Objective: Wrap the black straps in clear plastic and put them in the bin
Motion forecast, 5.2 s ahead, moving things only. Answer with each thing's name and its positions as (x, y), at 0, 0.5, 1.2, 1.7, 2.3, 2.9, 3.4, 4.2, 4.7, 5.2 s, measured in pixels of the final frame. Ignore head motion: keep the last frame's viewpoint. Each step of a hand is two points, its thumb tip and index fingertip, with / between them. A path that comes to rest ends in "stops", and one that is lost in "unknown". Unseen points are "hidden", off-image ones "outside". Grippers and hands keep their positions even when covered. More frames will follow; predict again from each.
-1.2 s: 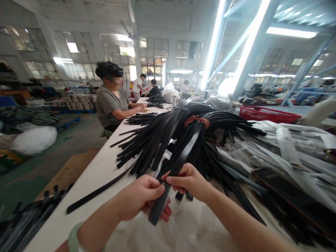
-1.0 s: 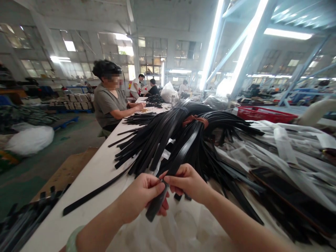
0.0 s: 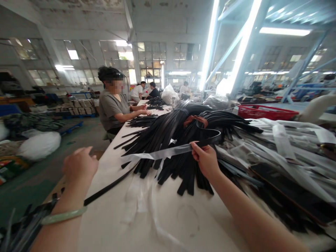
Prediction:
black strap: (202, 143) (174, 163) (176, 168) (175, 160) (164, 174) (163, 170) (158, 171) (130, 165) (145, 169) (146, 171)
clear plastic sleeve: (152, 155) (130, 189) (114, 202) (112, 195) (115, 184) (119, 181) (109, 177) (94, 168) (110, 169) (112, 168)
left hand: (102, 151)/(100, 149) (165, 185)/(157, 182) (162, 179)/(154, 180) (157, 174)/(148, 177) (158, 174)/(152, 176) (156, 179)/(150, 172) (148, 170)/(145, 174) (129, 160)/(130, 164) (138, 167)/(140, 168) (143, 168)/(144, 170)
right hand: (192, 144)/(192, 146) (176, 155)/(172, 157) (168, 169)/(166, 175) (174, 162)/(172, 161) (165, 173)/(168, 174) (170, 169)/(171, 170) (172, 168)/(171, 170) (170, 174)/(169, 161) (170, 172)/(166, 169) (167, 178)/(171, 183)

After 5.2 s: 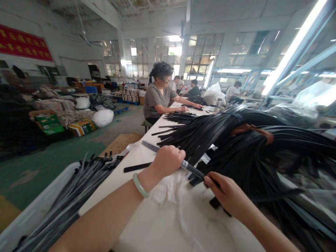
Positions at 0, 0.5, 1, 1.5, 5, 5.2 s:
black strap: (183, 163) (170, 158) (175, 165) (172, 163) hidden hidden
clear plastic sleeve: (154, 148) (153, 151) (159, 157) (161, 158) hidden hidden
clear plastic sleeve: hidden hidden hidden hidden (179, 191) (215, 186)
left hand: (180, 158)/(180, 161) (180, 162)/(181, 164) (184, 167)/(185, 169) (188, 168)/(187, 171) (188, 192)/(181, 229) (225, 178)/(220, 211)
right hand: (205, 179)/(207, 185) (206, 180)/(208, 185) (203, 181)/(206, 187) (202, 180)/(205, 188) (209, 197)/(199, 168) (218, 168)/(207, 166)

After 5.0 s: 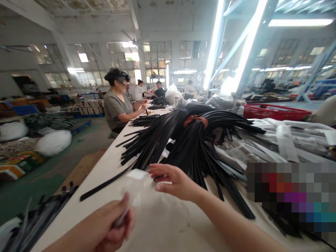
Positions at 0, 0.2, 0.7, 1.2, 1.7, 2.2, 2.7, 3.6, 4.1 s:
black strap: hidden hidden hidden (191, 151) (187, 144) (188, 144) (174, 156) (165, 172) (164, 173)
clear plastic sleeve: (129, 200) (163, 179) (151, 195) (146, 204) (149, 207) (148, 206) (136, 214) (133, 228) (133, 226)
left hand: (135, 196)/(134, 234) (166, 170)/(168, 199) (160, 171)/(156, 180) (160, 176)/(151, 182) (161, 179)/(154, 183) (165, 187)/(155, 188) (163, 175)/(162, 186) (169, 186)/(165, 188) (172, 191)/(163, 189)
right hand: (154, 192)/(149, 169) (162, 163)/(159, 164) (154, 177)/(156, 190) (178, 164)/(185, 169) (181, 149)/(184, 149) (181, 150)/(185, 150) (171, 160)/(175, 160) (161, 165)/(161, 176) (161, 164)/(164, 170)

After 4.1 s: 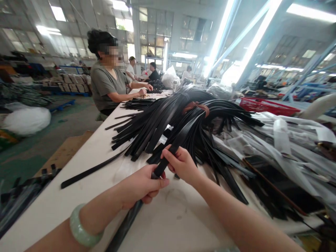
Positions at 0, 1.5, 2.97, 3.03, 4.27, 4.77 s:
black strap: (165, 161) (165, 158) (166, 158) (165, 159) (192, 139) (167, 166)
clear plastic sleeve: (129, 220) (119, 221) (123, 216) (121, 218) (154, 166) (137, 219)
left hand: (176, 182)/(163, 178) (162, 175)/(165, 181) (159, 165)/(159, 182) (158, 165)/(159, 182) unknown
right hand: (163, 151)/(164, 158) (177, 139)/(176, 143) (180, 139)/(180, 139) (181, 138)/(181, 138) (195, 128)/(193, 135) (160, 165)/(159, 170)

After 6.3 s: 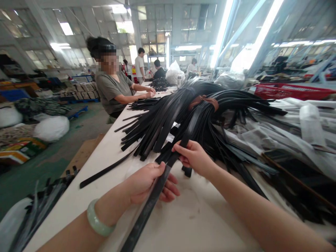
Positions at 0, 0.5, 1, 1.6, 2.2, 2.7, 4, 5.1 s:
black strap: (166, 172) (163, 181) (157, 194) (142, 223) hidden hidden hidden hidden
clear plastic sleeve: (147, 211) (147, 215) (150, 215) (136, 235) hidden hidden hidden hidden
left hand: (166, 162)/(174, 184) (167, 162)/(175, 183) (166, 161)/(175, 181) (145, 226)/(149, 230) outside unknown
right hand: (174, 146)/(175, 151) (175, 147)/(176, 153) (172, 154)/(181, 159) (172, 157)/(179, 162) (170, 164)/(170, 165) (169, 155)/(166, 151) (135, 169)/(128, 155) (143, 152)/(139, 146)

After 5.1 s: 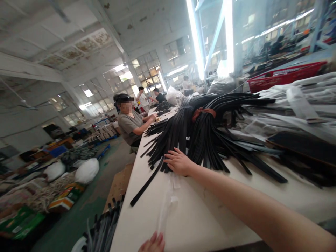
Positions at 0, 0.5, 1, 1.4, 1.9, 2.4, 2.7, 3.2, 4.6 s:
clear plastic sleeve: (165, 212) (169, 205) (174, 195) (190, 172) (173, 177) (180, 181) (178, 182) (173, 180) (177, 187)
black strap: hidden hidden hidden hidden (198, 137) (196, 139) (198, 139) (195, 142) (194, 144)
right hand: (168, 166)/(164, 162) (170, 166)/(165, 163) (170, 165)/(163, 179) (180, 161)/(183, 167) (192, 148)/(199, 154) (190, 151)/(197, 154) (192, 155)/(195, 160) (190, 153)/(198, 160) (184, 159)/(190, 165)

